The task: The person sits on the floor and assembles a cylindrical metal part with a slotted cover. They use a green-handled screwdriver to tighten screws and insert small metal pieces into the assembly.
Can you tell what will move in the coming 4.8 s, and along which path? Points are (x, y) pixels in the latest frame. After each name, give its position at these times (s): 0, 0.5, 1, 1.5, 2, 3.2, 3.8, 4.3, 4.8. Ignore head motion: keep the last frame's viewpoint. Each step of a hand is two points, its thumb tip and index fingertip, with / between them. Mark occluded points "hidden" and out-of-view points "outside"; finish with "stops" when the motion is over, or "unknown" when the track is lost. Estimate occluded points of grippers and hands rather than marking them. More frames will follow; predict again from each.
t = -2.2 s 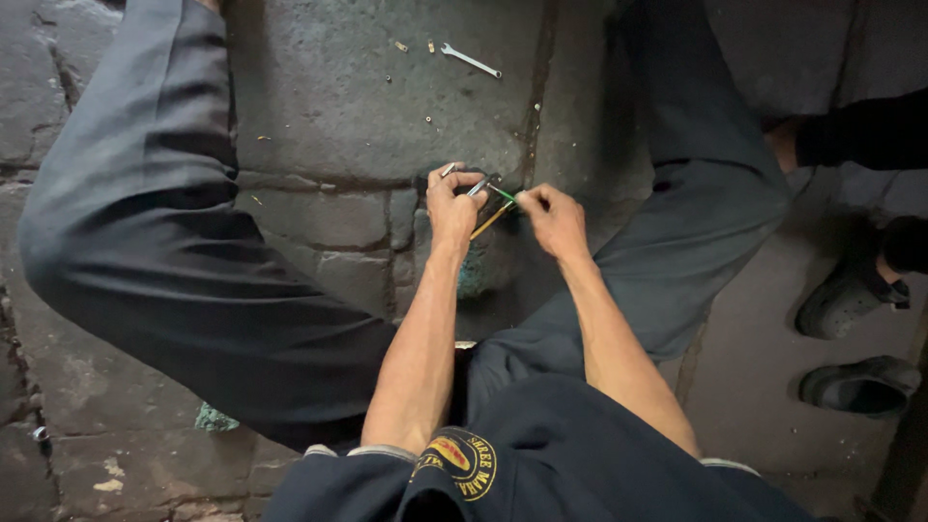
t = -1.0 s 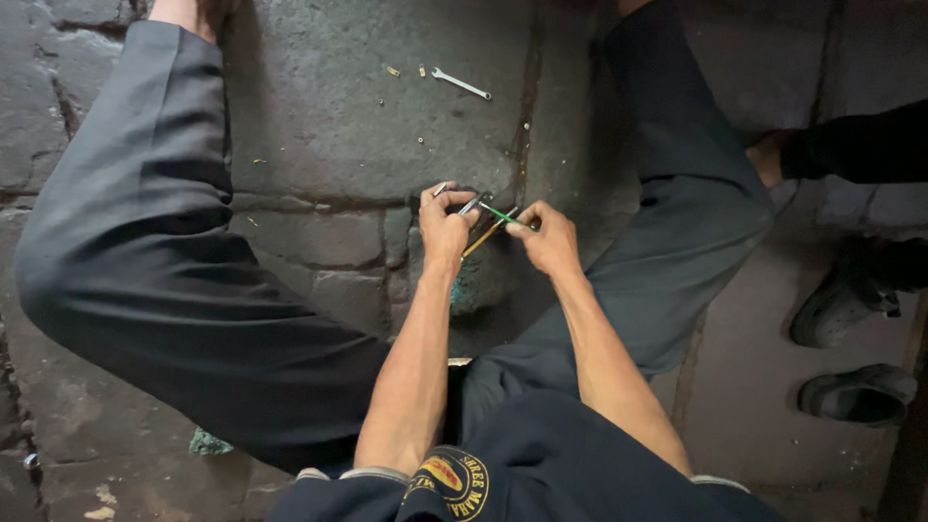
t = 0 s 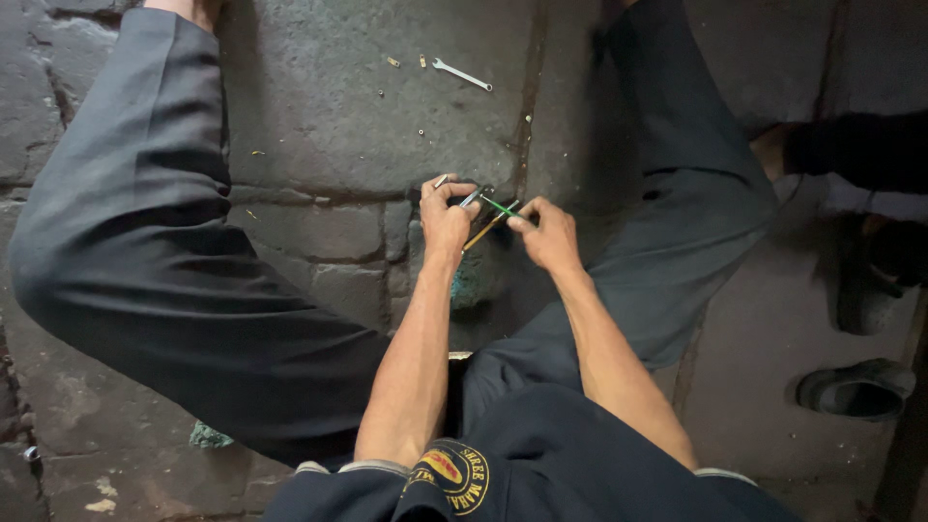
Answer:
right hand: (512, 219)/(523, 215) (515, 206)/(515, 224) (502, 219)/(507, 234) (510, 207)/(514, 219) (507, 208)/(513, 215) (493, 212)/(505, 213) (499, 204)/(501, 220) (499, 202)/(503, 217) (498, 206)/(501, 209)

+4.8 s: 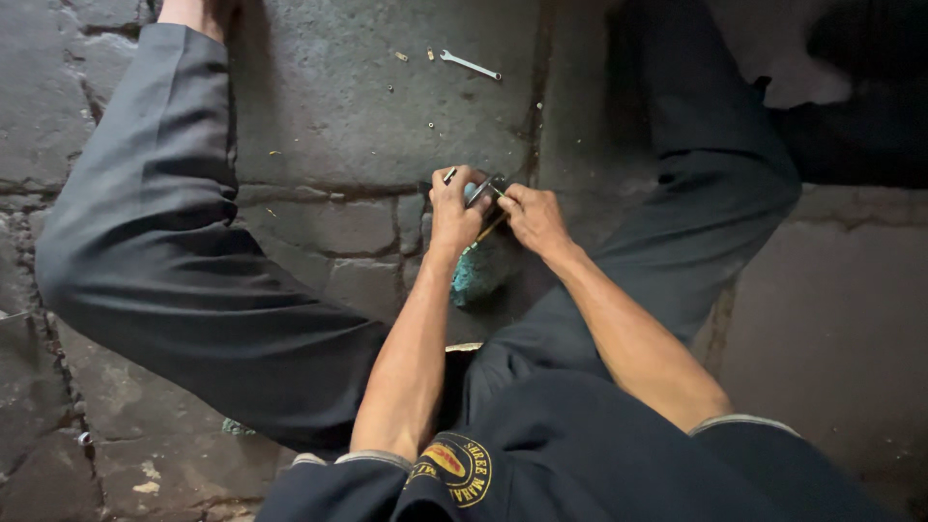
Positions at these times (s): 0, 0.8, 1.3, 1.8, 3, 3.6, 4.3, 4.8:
green-handled screwdriver: (509, 202) (505, 202) (506, 203) (505, 204) (536, 231) (519, 210) stops
left hand: (487, 200)/(480, 179) (483, 201)/(478, 184) (484, 202)/(480, 185) (484, 203)/(479, 185) (488, 198)/(482, 179) (509, 192)/(494, 173) stops
right hand: (503, 200)/(506, 202) (499, 202)/(499, 212) (498, 203)/(499, 209) (500, 205)/(506, 205) (525, 194)/(518, 207) (518, 221)/(523, 210) (514, 220)/(515, 205) (514, 208)/(513, 200)

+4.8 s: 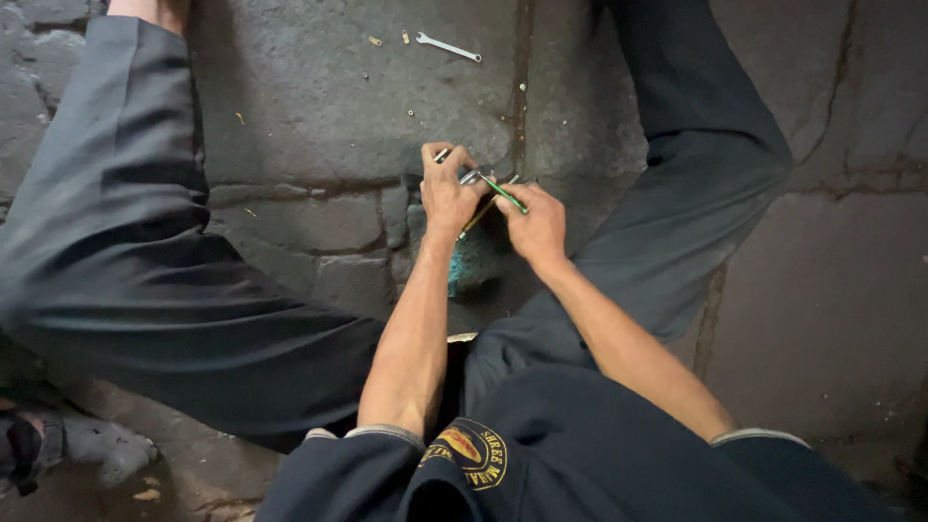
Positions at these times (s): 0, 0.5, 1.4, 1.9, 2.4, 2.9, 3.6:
green-handled screwdriver: (506, 196) (499, 191) (501, 198) (522, 176) (524, 174) (524, 183) (460, 222)
left hand: (489, 180)/(470, 168) (487, 181)/(473, 166) (481, 179)/(470, 162) (482, 173)/(466, 125) (583, 422)/(586, 395) (541, 375)/(549, 354) (256, 306)/(261, 277)
right hand: (502, 195)/(500, 187) (499, 193)/(500, 192) (498, 183)/(498, 204) (518, 166)/(510, 186) (523, 167)/(514, 186) (520, 172)/(512, 192) (451, 250)/(453, 239)

